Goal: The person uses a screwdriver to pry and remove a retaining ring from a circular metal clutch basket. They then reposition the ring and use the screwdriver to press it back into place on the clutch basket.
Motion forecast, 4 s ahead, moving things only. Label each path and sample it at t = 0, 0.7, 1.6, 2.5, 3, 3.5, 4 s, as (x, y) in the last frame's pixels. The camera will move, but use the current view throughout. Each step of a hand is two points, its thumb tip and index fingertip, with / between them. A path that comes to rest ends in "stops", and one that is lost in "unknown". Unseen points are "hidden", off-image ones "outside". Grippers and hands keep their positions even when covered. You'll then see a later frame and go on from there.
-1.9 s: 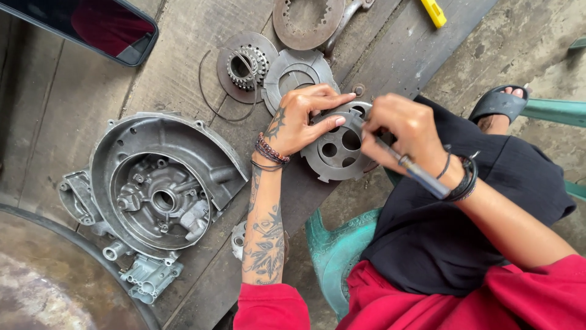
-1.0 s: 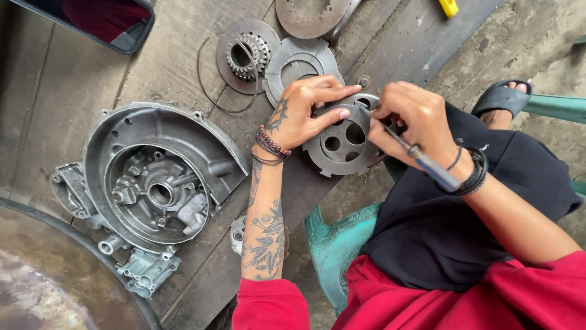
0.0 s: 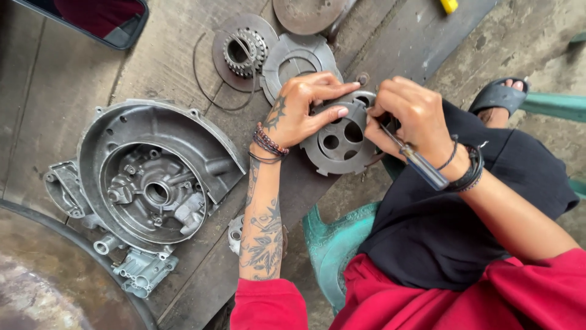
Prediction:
screwdriver with translucent blue handle: (408, 152) (417, 150) (415, 152) (420, 149) (409, 161) (416, 154) (413, 152)
right hand: (367, 107)/(380, 114) (366, 111)/(372, 119) (368, 110)/(380, 120) (366, 113)/(373, 121) (360, 119)/(373, 126) (368, 115)/(375, 126) (367, 113)/(379, 121)

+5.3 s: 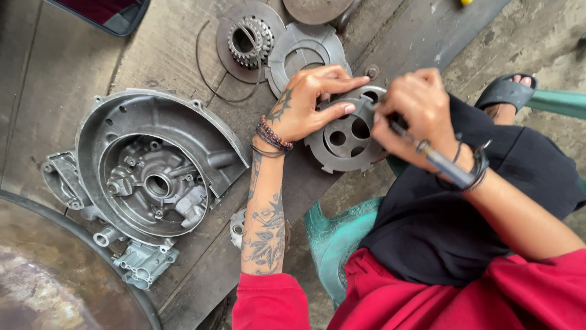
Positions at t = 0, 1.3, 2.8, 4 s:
screwdriver with translucent blue handle: (424, 148) (421, 148) (413, 153) (411, 143)
right hand: (374, 115)/(381, 121) (368, 111)/(381, 117) (371, 109)/(382, 122) (372, 100)/(383, 114)

